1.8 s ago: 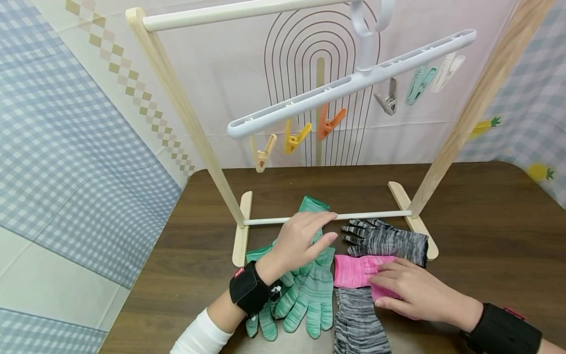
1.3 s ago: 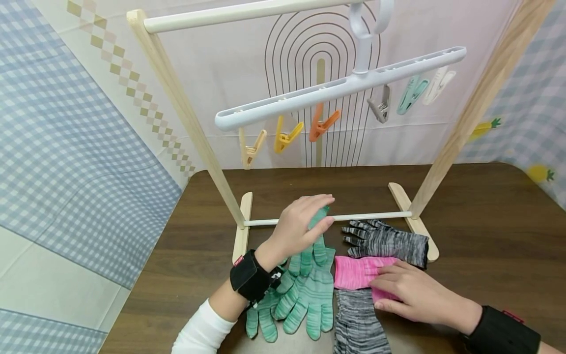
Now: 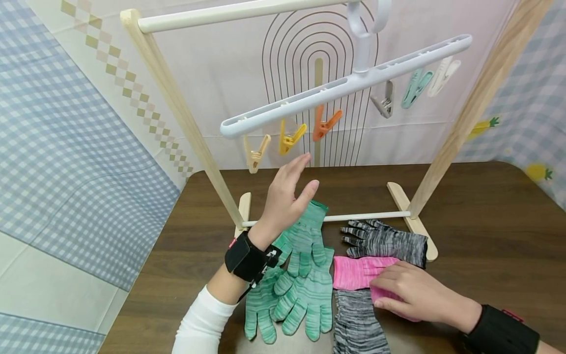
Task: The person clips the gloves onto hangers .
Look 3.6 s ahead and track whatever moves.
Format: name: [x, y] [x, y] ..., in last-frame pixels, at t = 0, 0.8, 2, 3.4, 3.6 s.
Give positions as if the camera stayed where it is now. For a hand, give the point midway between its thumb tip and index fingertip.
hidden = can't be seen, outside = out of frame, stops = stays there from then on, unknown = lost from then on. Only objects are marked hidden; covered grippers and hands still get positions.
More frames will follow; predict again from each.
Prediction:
left hand: [316, 169] [316, 159] [318, 144] [319, 123] [321, 123]

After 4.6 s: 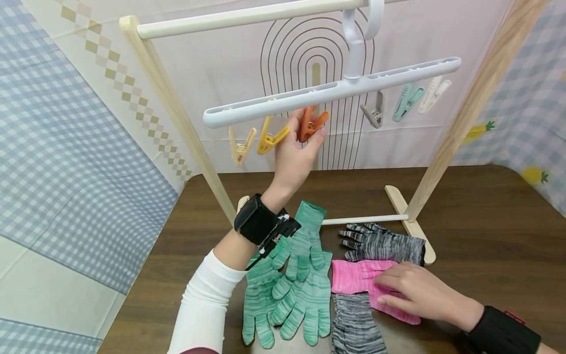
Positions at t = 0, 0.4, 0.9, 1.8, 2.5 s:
right hand: [377, 292] [379, 287] [389, 273] [415, 245] [417, 248]

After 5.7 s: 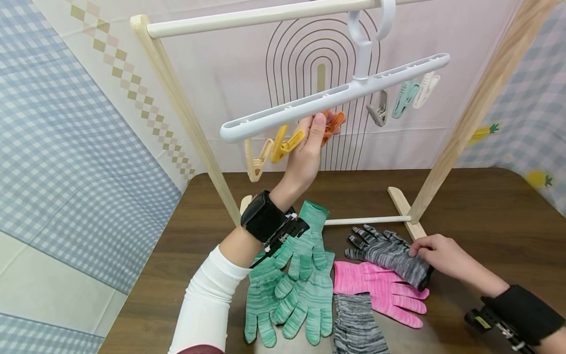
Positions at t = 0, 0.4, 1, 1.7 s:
gray and black striped glove: [390, 256] [384, 255] [379, 258] [382, 246]
right hand: [415, 252] [406, 253] [400, 256] [401, 235]

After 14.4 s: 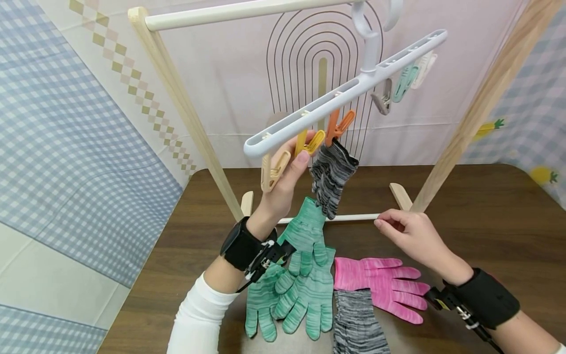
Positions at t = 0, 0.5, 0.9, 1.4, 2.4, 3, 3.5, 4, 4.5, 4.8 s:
right hand: [378, 223] [375, 231] [366, 247] [363, 264] [361, 288] [364, 295] stops

